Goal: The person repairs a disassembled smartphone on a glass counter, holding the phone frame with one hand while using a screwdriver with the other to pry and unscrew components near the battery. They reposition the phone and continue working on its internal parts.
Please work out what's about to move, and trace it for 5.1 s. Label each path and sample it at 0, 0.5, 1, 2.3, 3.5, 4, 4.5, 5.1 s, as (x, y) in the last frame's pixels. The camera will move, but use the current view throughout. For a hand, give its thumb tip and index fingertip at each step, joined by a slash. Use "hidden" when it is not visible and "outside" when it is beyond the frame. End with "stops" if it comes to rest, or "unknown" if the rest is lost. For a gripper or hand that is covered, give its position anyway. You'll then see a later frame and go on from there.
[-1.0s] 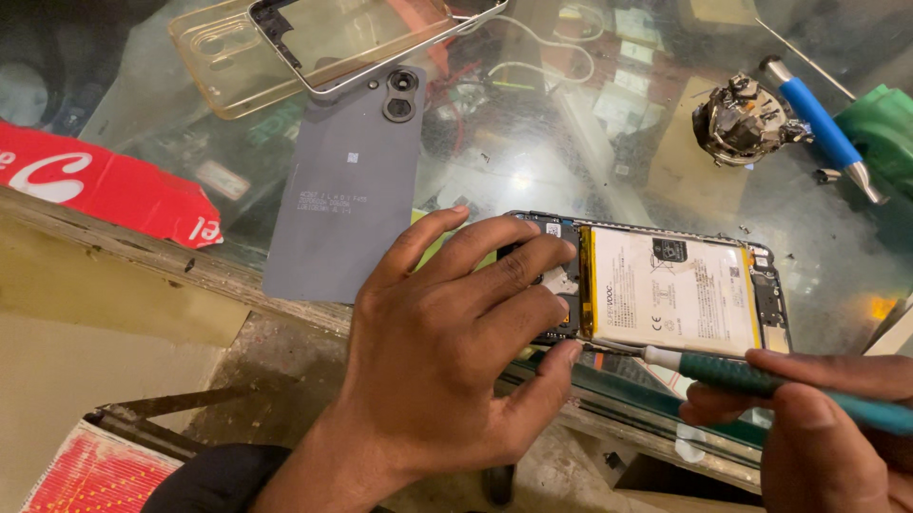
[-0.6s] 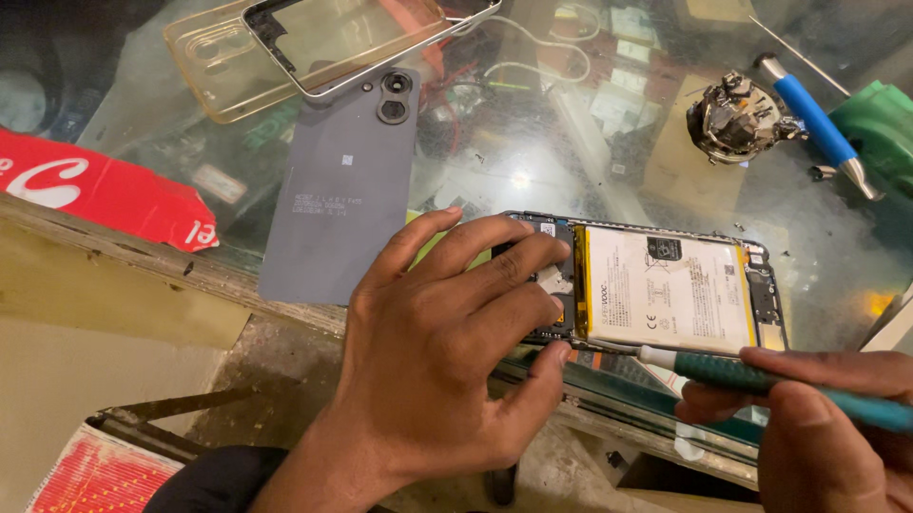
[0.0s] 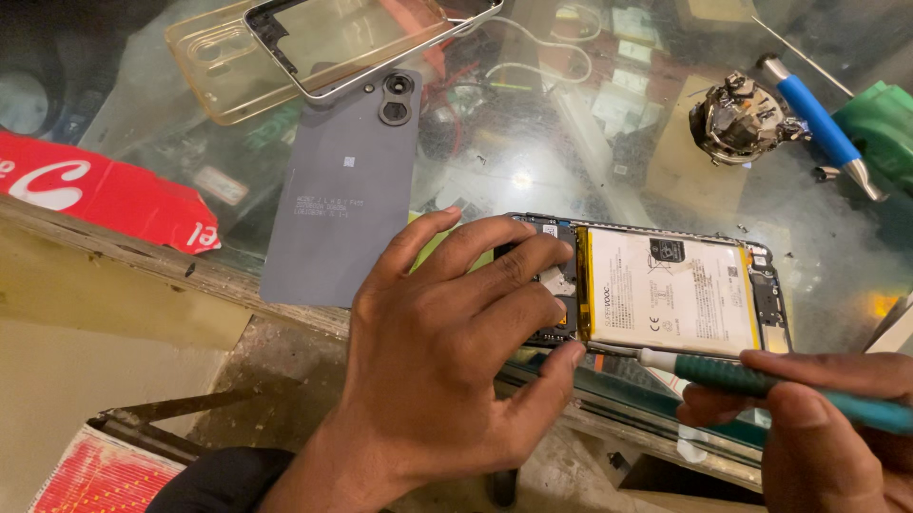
green-handled precision screwdriver: (745, 380) (745, 387) (750, 399) (750, 395) (753, 389) (752, 394) stops
left hand: (566, 349)/(541, 328) (556, 329)/(535, 321) stops
right hand: (799, 377)/(776, 347) (777, 385)/(753, 367) (802, 416)/(766, 373) (789, 412)/(760, 367) (810, 388)/(782, 342) (807, 399)/(774, 355) (797, 417)/(761, 371) (790, 415)/(765, 373)

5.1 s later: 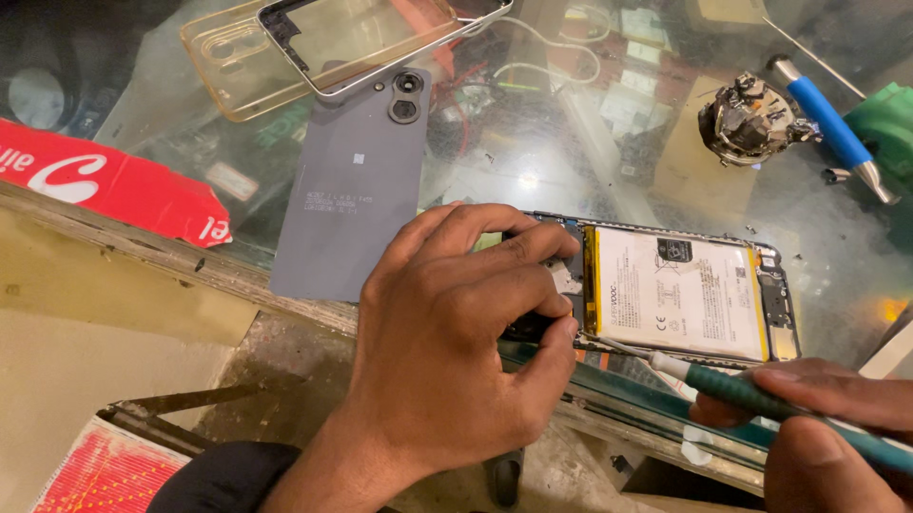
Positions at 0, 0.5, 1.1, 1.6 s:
green-handled precision screwdriver: (753, 398) (757, 387) (782, 309) (750, 290)
right hand: (796, 419)/(771, 376) (806, 404)/(779, 369) (681, 298)/(682, 279) (641, 327)/(647, 294)

